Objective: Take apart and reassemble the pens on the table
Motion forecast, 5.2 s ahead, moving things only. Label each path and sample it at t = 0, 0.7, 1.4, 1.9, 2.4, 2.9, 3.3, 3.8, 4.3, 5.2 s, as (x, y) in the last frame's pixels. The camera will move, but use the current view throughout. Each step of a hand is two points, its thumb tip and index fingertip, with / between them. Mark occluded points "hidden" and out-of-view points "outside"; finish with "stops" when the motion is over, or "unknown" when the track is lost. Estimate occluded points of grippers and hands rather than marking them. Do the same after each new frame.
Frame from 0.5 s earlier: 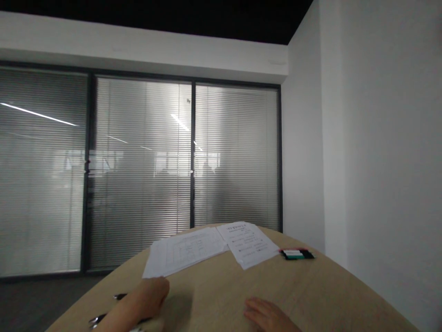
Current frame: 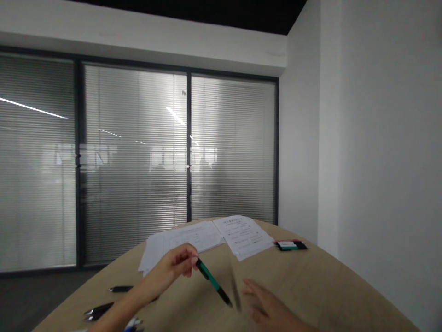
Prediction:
green and black pen: (213, 281) (234, 285) (239, 291) (237, 286) (240, 288) (238, 289) stops
left hand: (201, 259)/(196, 263) (212, 279)/(209, 288) (223, 302)/(212, 307) (219, 283)/(215, 305) (220, 307)/(222, 293) (220, 286)/(214, 314) (224, 301)/(218, 293) (218, 282)/(213, 310) (222, 295)/(217, 298) (219, 290)/(214, 305)
right hand: (248, 314)/(242, 283) (256, 279)/(259, 301) (262, 272)/(267, 294) (262, 280)/(265, 295) (264, 272)/(266, 292) (260, 275)/(266, 296) (260, 274)/(265, 295) (257, 277)/(261, 292) stops

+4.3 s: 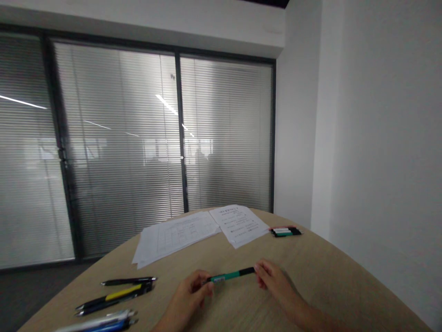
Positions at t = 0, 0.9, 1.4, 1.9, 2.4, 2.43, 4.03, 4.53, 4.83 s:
green and black pen: (231, 275) (231, 277) (228, 275) (222, 270) (223, 273) (223, 273) (224, 287) (226, 294) (227, 298)
thin pen refill with metal tip: hidden hidden hidden (251, 262) (251, 266) (251, 266) hidden (246, 259) (238, 280)
left hand: (217, 284)/(211, 287) (213, 279)/(209, 294) (210, 273)/(205, 291) (207, 268)/(202, 286) (208, 269)/(202, 289) (207, 269)/(203, 289) (206, 277)/(205, 288) (203, 301)/(209, 295) (214, 305)/(217, 288)
right hand: (253, 264)/(258, 279) (252, 266)/(257, 280) (252, 267)/(251, 272) (256, 260)/(254, 265) (252, 269)/(251, 266) (252, 269)/(251, 266) unknown

